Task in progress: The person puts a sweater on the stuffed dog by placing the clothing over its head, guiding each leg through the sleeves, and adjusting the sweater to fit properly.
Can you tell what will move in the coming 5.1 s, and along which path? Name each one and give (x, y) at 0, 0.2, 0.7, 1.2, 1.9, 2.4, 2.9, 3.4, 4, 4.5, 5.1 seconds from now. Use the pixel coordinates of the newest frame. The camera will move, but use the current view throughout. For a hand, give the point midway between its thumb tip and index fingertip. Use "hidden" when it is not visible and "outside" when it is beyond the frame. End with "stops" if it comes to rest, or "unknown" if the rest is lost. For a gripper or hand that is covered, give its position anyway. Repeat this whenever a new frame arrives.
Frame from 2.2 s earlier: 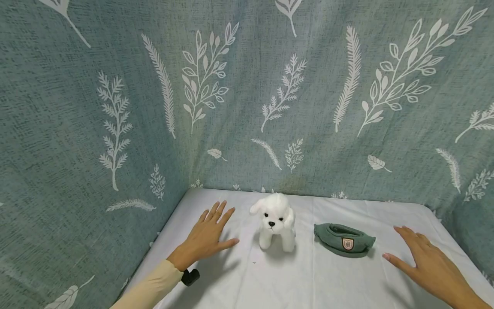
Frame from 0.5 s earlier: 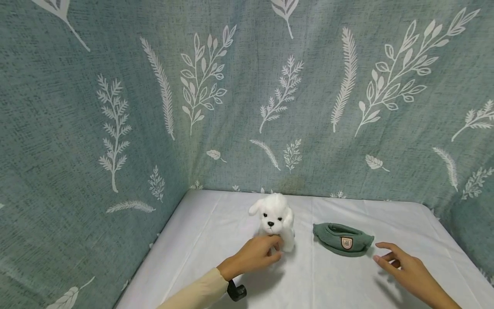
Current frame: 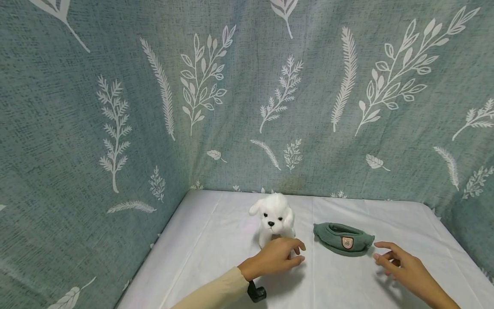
left hand: (298, 252) (306, 252) (319, 245) (323, 240) (329, 232) (330, 231) (330, 236) (330, 235) stops
right hand: (366, 247) (365, 246) (361, 242) (359, 241) (352, 233) (348, 232) (345, 234) (344, 238) (347, 238) (347, 238) (349, 234)

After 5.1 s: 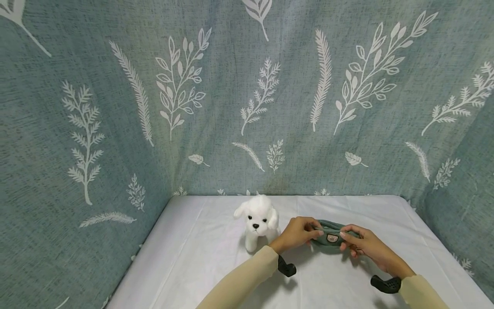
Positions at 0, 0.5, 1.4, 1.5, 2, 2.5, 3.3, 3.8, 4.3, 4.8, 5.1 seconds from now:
small green sweater with badge: (330, 235) (331, 233) (330, 223) (329, 220) (323, 213) (313, 209) (301, 200) (289, 194) (272, 195) (261, 198) (257, 199)
left hand: (316, 231) (316, 229) (315, 220) (314, 218) (308, 210) (298, 206) (286, 197) (275, 191) (260, 190) (248, 193) (243, 195)
right hand: (332, 231) (333, 230) (333, 221) (332, 220) (326, 212) (317, 208) (306, 199) (293, 194) (277, 195) (266, 197) (260, 198)

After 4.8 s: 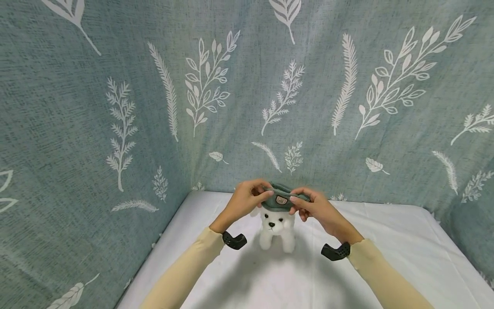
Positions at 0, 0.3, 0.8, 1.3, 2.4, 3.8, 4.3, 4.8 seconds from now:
small green sweater with badge: (279, 197) (276, 199) (274, 201) (275, 206) (275, 218) (280, 222) stops
left hand: (267, 191) (262, 193) (257, 193) (259, 201) (263, 207) (266, 208) (263, 209) (269, 209)
right hand: (284, 197) (279, 198) (279, 196) (279, 203) (273, 214) (280, 210) stops

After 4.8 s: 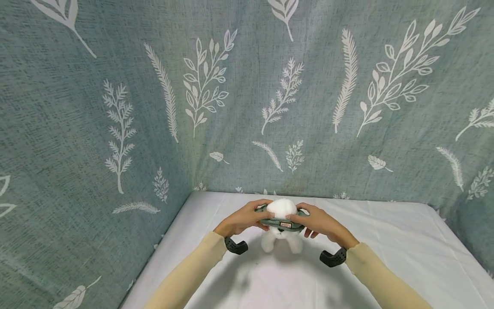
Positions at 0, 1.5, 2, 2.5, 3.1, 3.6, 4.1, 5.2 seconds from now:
small green sweater with badge: (282, 224) (285, 223) (285, 220) (284, 222) (285, 230) (287, 236) (287, 242) (288, 243)
left hand: (269, 209) (267, 213) (266, 213) (268, 214) (270, 215) (270, 219) (269, 226) (273, 229)
right hand: (282, 212) (288, 216) (287, 216) (286, 215) (287, 214) (288, 220) (289, 224) (288, 228)

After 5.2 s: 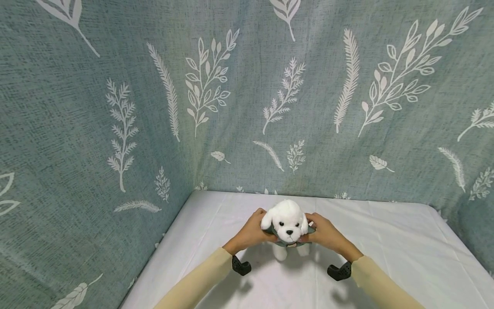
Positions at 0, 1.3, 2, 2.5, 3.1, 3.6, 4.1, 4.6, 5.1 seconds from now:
white stuffed dog: (288, 230) (290, 235) (289, 244) (289, 246) (289, 246) (289, 246) (288, 247) stops
small green sweater with badge: (289, 243) (291, 225) (290, 225) (289, 225) (293, 226) (297, 225) (301, 227) (301, 231) (303, 235)
left hand: (273, 228) (278, 220) (278, 225) (274, 230) (282, 225) (295, 243) (289, 240) (289, 231) (293, 235)
right hand: (289, 227) (292, 221) (292, 229) (294, 229) (301, 235) (299, 232) (303, 231) stops

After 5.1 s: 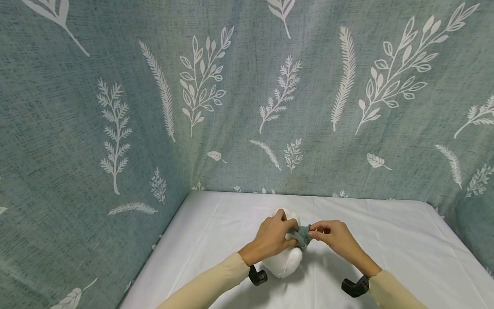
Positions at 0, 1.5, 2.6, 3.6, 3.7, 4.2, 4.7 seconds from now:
white stuffed dog: (285, 249) (286, 248) (290, 248) (290, 249) (290, 249) (294, 248) (297, 247)
left hand: (291, 235) (282, 242) (283, 236) (287, 234) (289, 232) (279, 226) (276, 232)
right hand: (301, 230) (306, 237) (304, 234) (308, 240) (308, 240) (314, 246) (316, 247)

